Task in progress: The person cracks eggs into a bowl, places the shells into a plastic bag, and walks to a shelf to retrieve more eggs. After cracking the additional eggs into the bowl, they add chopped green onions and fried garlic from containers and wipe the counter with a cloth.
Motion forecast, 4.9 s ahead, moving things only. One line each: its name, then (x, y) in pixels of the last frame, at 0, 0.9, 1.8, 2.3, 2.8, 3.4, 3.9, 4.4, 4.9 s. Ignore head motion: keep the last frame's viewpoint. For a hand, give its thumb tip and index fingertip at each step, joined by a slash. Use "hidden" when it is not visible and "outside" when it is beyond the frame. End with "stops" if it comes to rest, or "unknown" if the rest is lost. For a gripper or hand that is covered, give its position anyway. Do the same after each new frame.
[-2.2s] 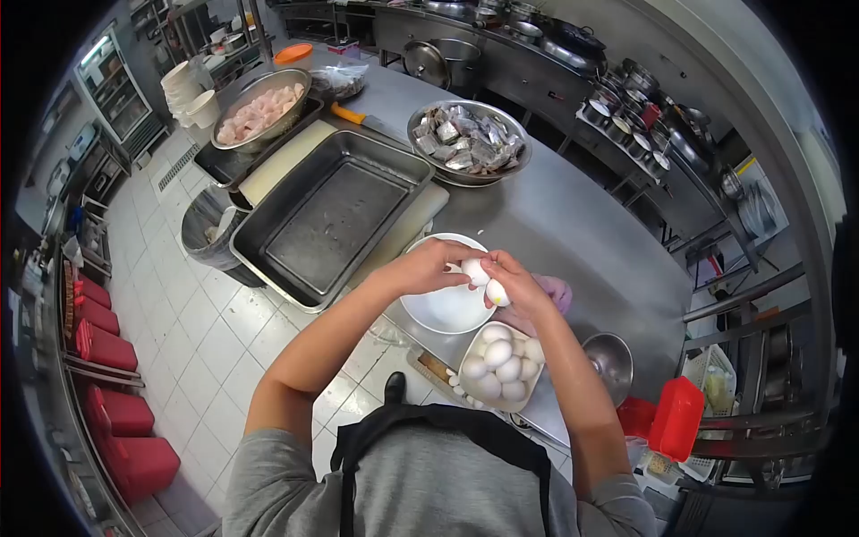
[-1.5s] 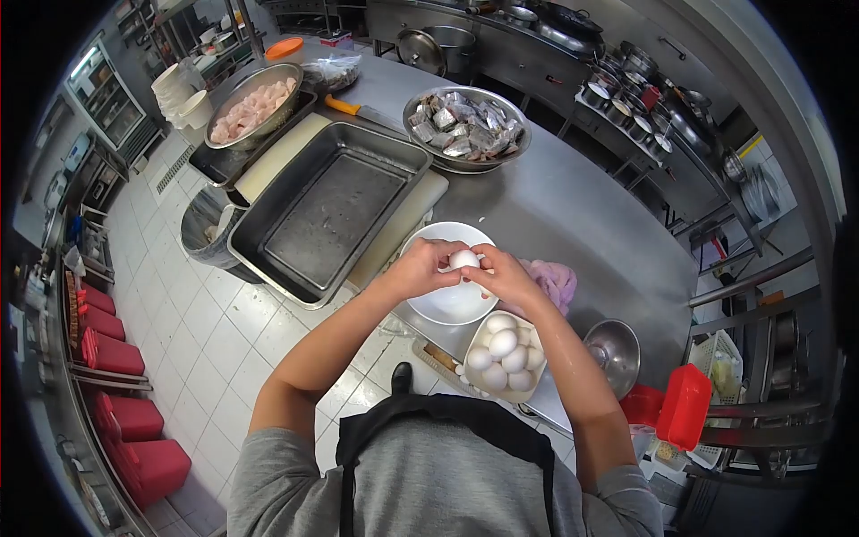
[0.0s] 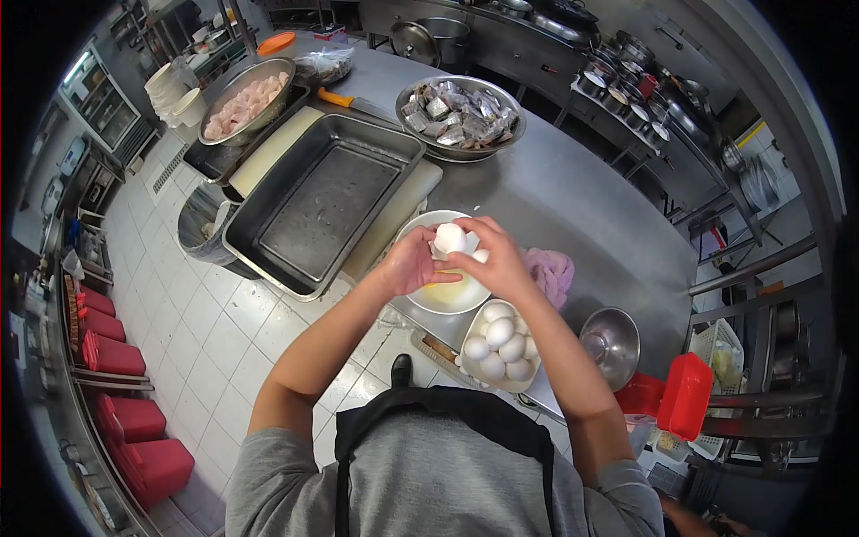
round white bowl: (444, 263) (446, 262) (352, 371) (255, 406) (206, 428) (166, 427) (127, 400) (105, 391) (77, 369)
square white egg container: (501, 345) (505, 345) (473, 365) (322, 376) (203, 348) (144, 329) (108, 310) (87, 307) (72, 297)
white egg: (450, 239) (405, 314) (331, 431) (266, 460) (230, 470) (184, 458) (140, 421) (115, 407) (84, 379)
white egg: (479, 256) (542, 381) (524, 390) (386, 385) (245, 344) (172, 319) (127, 294) (102, 294) (84, 284)
left hand: (436, 230)/(454, 226) (425, 300)/(425, 312) (336, 414)/(345, 414) (257, 445)/(269, 443) (219, 456)/(229, 454) (176, 448)/(184, 446) (134, 414)/(141, 413) (110, 401)/(116, 401) (81, 375)/(86, 374)
right hand: (453, 257)/(457, 224) (530, 362)/(525, 354) (509, 375)/(501, 358) (364, 375)/(356, 358) (230, 340)/(228, 333) (163, 318)/(165, 315) (121, 298)/(124, 299) (97, 296)/(101, 297) (80, 287)/(83, 288)

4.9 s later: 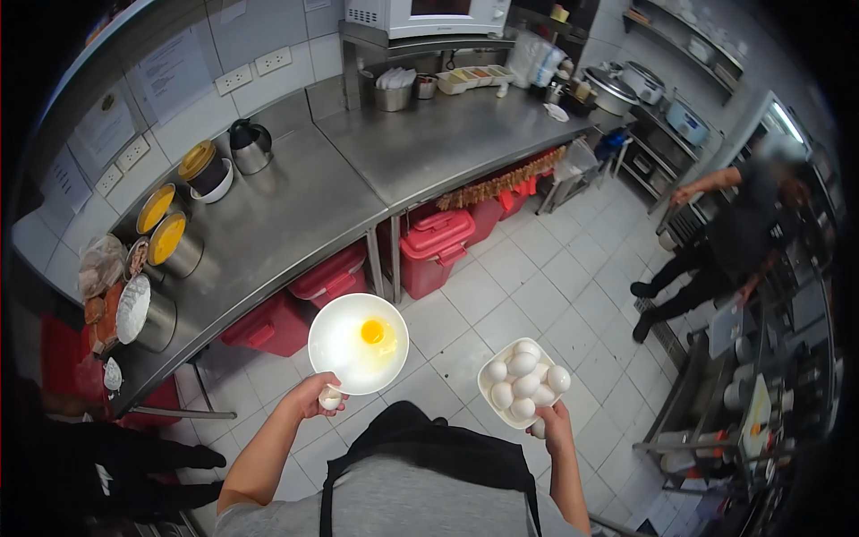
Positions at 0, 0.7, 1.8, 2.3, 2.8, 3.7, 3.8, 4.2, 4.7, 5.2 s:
round white bowl: (358, 344) (442, 184) (496, 114) (505, 105) stops
square white egg container: (522, 383) (544, 232) (538, 121) (528, 104) (520, 98) stops
white egg: (330, 396) (412, 216) (490, 132) (516, 126) (536, 121) (535, 101) (537, 101) (549, 102) hidden hidden
white egg: (538, 427) (563, 274) (554, 141) (547, 120) (551, 103) (569, 73) (571, 70) hidden hidden hidden
left hand: (339, 382)/(345, 387) (424, 203)/(426, 213) (492, 125)/(494, 131) (513, 117)/(516, 124) (536, 110)/(535, 122) (532, 95)/(531, 101) (534, 94)/(533, 101) (549, 97)/(546, 105) (587, 140)/(583, 142) (584, 158)/(583, 151)
right hand: (537, 408)/(534, 397) (558, 255)/(555, 254) (550, 131)/(547, 134) (539, 112)/(536, 114) (541, 97)/(540, 101) (551, 52)/(547, 51) (564, 68)/(559, 69) (592, 146)/(592, 150) (585, 152)/(585, 152) (588, 142)/(584, 137)

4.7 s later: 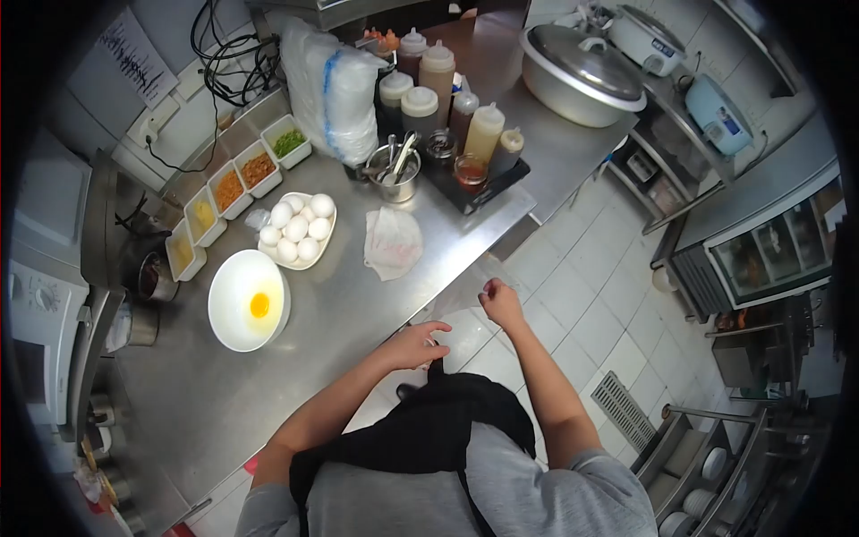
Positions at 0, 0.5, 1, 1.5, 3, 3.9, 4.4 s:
clear plastic bag: (459, 303) (483, 282) (488, 290) (472, 320) (188, 454) (193, 449) (197, 428)
white egg: hidden hidden hidden hidden hidden (228, 388) (203, 380)
left hand: (448, 353)/(450, 332) (479, 309)/(484, 278) (473, 311)/(466, 305) (469, 344)/(462, 341) (184, 437)/(187, 435) (176, 475)/(171, 470) (200, 451)/(197, 448)
right hand: (482, 295)/(486, 288) (492, 268)/(485, 255) (493, 266)/(490, 259) (477, 271)/(471, 266) (184, 411)/(192, 403) (212, 405)/(211, 401) (183, 381)/(188, 384)

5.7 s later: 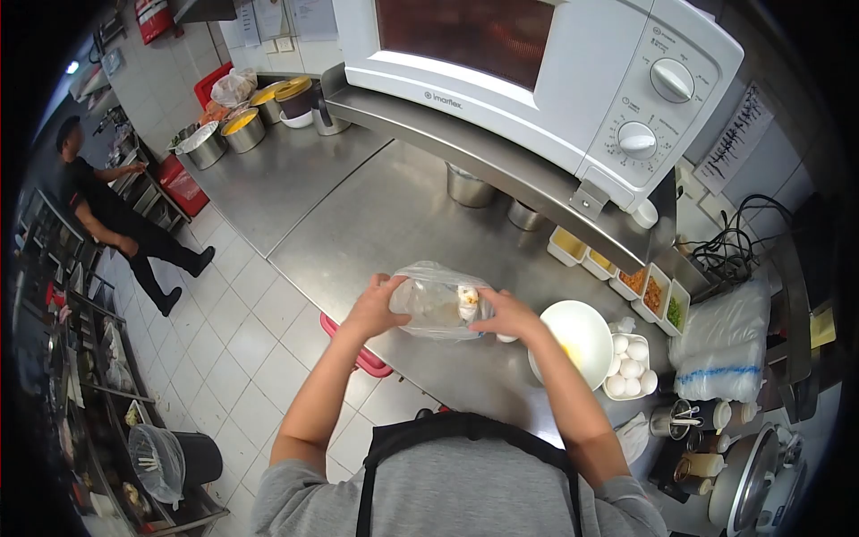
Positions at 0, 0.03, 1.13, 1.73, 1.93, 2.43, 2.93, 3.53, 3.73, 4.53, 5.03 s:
round white bowl: (572, 344) (572, 344) (556, 363) (557, 374) stops
clear plastic bag: (438, 301) (439, 299) (456, 304) stops
white egg: (467, 301) (468, 301) (511, 312) stops
white egg: (506, 334) (512, 333) (606, 399) (590, 372) (578, 368) (570, 370) (570, 368) (568, 352) (502, 318) (477, 313) (461, 309)
white egg: hidden hidden (655, 383) (655, 383) (655, 383) (655, 383) (655, 383) (655, 383) (655, 383) (609, 397) (594, 374)
left hand: (406, 322)/(405, 278) (405, 321)/(407, 278) (518, 369)/(518, 334) (574, 379)/(600, 345) (570, 376)/(589, 358) (558, 378)/(577, 360) (549, 373)/(572, 358) (554, 363)/(572, 337) (487, 332)/(506, 307) (504, 328)/(509, 303) (578, 386)/(611, 364)
right hand: (476, 329)/(475, 290) (477, 329)/(474, 291) (593, 407)/(609, 390) (604, 365)/(593, 358) (584, 365)/(578, 354) (562, 378)/(568, 358) (568, 383)/(567, 362) (559, 372)/(573, 343) (625, 370)/(639, 351) (602, 411)/(611, 391) (593, 383)/(596, 363)

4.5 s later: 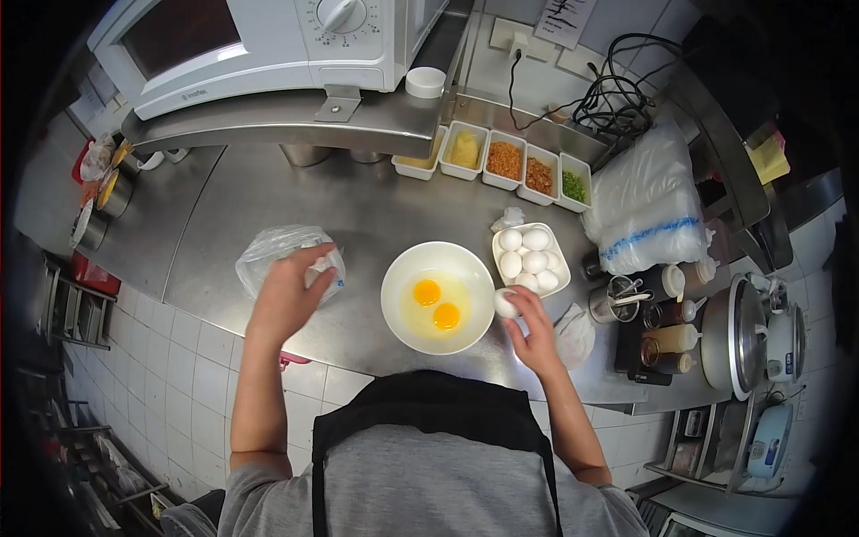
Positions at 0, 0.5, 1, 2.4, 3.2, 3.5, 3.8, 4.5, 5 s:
white egg: (506, 303) (468, 285) (449, 290) (289, 270) hidden hidden hidden hidden hidden
white egg: (536, 239) (536, 239) (536, 239) (536, 239) (502, 281) (454, 279) (446, 285) (434, 286) (286, 263)
left hand: (332, 274)/(330, 247) (454, 304)/(481, 268) (437, 305)/(460, 277) (300, 277)/(286, 252) (415, 282)/(422, 247) (452, 296)/(467, 267) (440, 296)/(455, 274) (440, 306)/(453, 265) (301, 282)/(291, 260)
right hand: (506, 321)/(506, 296) (475, 294)/(473, 270) (450, 305)/(446, 277) (535, 249)/(534, 228) (497, 292)/(497, 268) (465, 277)/(459, 266) (452, 299)/(452, 274) (440, 282)/(455, 270) (543, 275)/(529, 250)

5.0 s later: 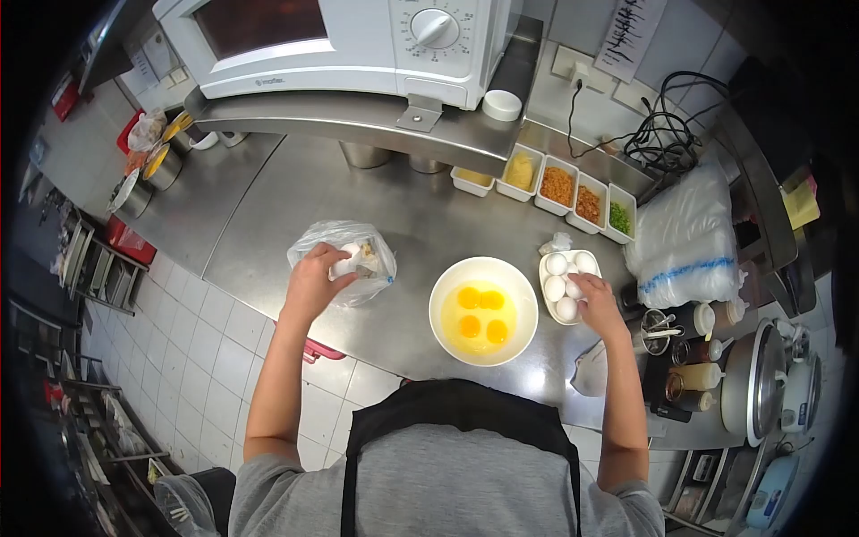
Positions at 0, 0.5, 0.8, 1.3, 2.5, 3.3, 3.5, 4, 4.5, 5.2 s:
white egg: (574, 286) (540, 317) (536, 318) (504, 296) (341, 245) hidden hidden hidden hidden hidden
white egg: (589, 307) (589, 307) (589, 307) (589, 307) (584, 304) (541, 315) (545, 304) (513, 299) (500, 302) (492, 296)
left hand: (354, 279)/(346, 256) (351, 256)/(338, 231) (418, 273)/(422, 242) (492, 310)/(519, 285) (353, 257)/(348, 228) (379, 260)/(361, 213) (417, 269)/(406, 215) (502, 313)/(524, 285) (489, 313)/(508, 291) (490, 316)/(504, 283)
right hand: (583, 301)/(573, 275) (534, 332)/(540, 303) (533, 332)/(535, 304) (504, 298)/(495, 289) (583, 320)/(583, 297) (537, 329)/(546, 308) (540, 320)/(550, 296) (517, 293)/(515, 288) (500, 316)/(497, 296) (486, 308)/(491, 289)

